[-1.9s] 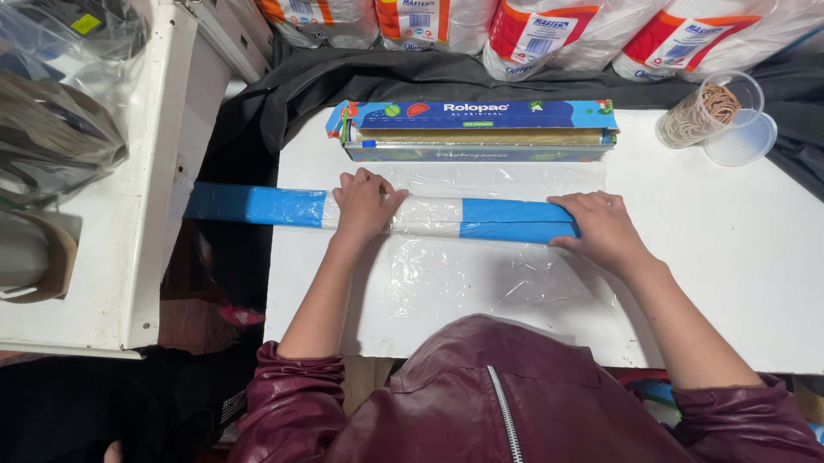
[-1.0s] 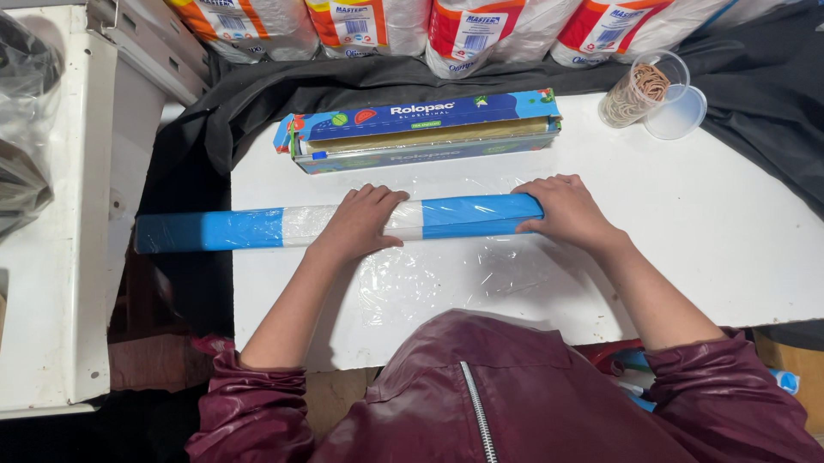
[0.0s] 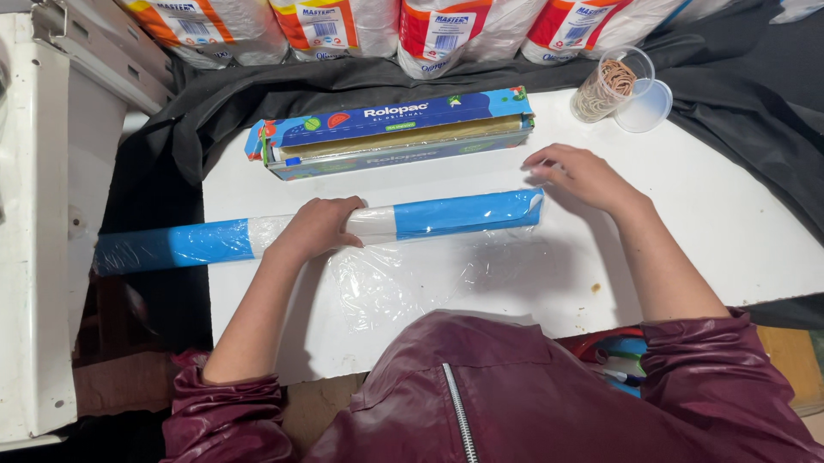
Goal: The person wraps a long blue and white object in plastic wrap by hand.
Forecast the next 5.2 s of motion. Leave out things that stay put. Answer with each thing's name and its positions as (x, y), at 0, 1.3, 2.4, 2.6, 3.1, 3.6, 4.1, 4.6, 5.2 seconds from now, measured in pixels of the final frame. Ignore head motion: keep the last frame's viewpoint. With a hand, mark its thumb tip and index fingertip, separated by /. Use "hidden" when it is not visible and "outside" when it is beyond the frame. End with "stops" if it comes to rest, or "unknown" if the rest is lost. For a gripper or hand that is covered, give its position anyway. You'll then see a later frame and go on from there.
long blue and white roll: (321, 230) (323, 232) (336, 231) (361, 236) (375, 265) (377, 294) (381, 298) (381, 304) (382, 287)
clear plastic wrap sheet: (431, 268) (433, 267) (455, 244) (503, 216) (524, 216) (484, 234) (488, 231) (485, 233) (497, 223)
left hand: (358, 248)/(361, 217) (360, 249)/(363, 217) (355, 241)/(351, 225) (348, 234)/(379, 220) (391, 250)/(396, 258) (393, 297)/(401, 288) (411, 323)/(407, 291) (377, 223)/(369, 199) (409, 192)/(403, 198)
right hand: (529, 169)/(526, 164) (544, 188)/(545, 194) (554, 199)/(561, 193) (650, 184)/(626, 176) (660, 229)/(637, 237) (574, 252)/(575, 272) (631, 283)/(613, 255) (544, 256)/(543, 246) (475, 274)/(467, 264)

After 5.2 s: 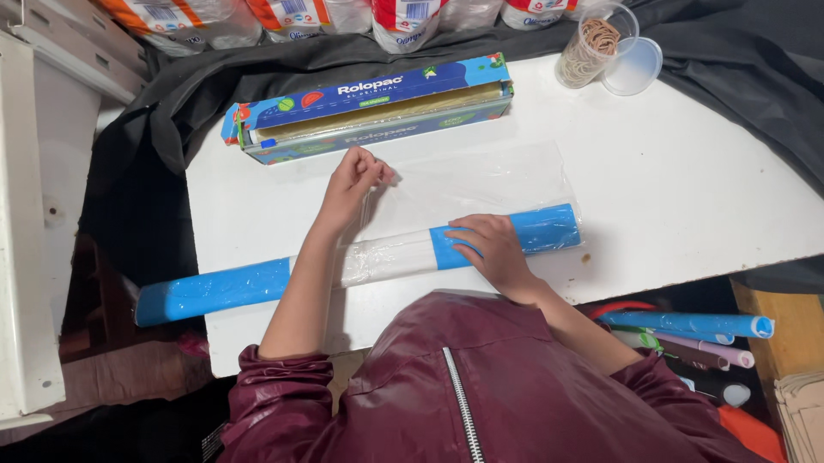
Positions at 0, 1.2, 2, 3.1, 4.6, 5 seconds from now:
long blue and white roll: (360, 261) (363, 259) (364, 265) (363, 257) (364, 255) (368, 240)
clear plastic wrap sheet: (471, 190) (467, 189) (486, 244) (473, 248) (484, 243) (480, 220)
left hand: (381, 164)/(376, 170) (391, 203)/(401, 178) (373, 282)/(369, 282) (376, 276)/(381, 268) (370, 258)/(395, 233) (398, 229)/(396, 219)
right hand: (455, 245)/(447, 235) (535, 184)/(550, 172) (614, 225)/(616, 221) (576, 257)/(570, 238) (591, 225)/(598, 228) (564, 187)/(565, 179)

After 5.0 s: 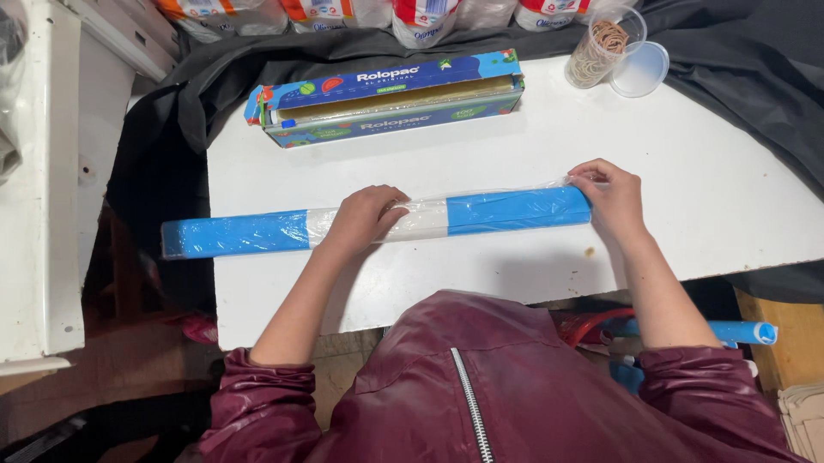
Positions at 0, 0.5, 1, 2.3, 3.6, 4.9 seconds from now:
long blue and white roll: (377, 221) (377, 214) (378, 219) (365, 209) (369, 197) (368, 196)
clear plastic wrap sheet: (487, 206) (486, 189) (488, 208) (496, 185) (503, 181) (503, 175)
left hand: (407, 210)/(406, 202) (405, 189)/(406, 188) (406, 221)/(405, 221) (418, 216)/(434, 181) (419, 208)/(433, 173) (419, 205)/(430, 165)
right hand: (569, 178)/(570, 170) (580, 163)/(577, 165) (588, 200)/(582, 195) (613, 156)/(617, 148) (655, 150)/(641, 117) (605, 168)/(610, 174)

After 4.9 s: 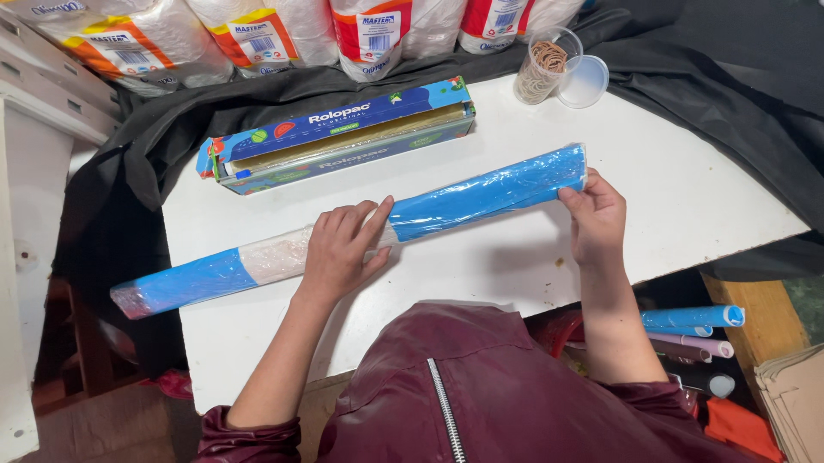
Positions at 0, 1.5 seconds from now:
long blue and white roll: (335, 240) (484, 202)
clear plastic wrap sheet: (466, 205) (622, 134)
left hand: (387, 242)/(392, 203) (295, 302)/(277, 301)
right hand: (562, 187)/(567, 193) (715, 114)/(692, 107)

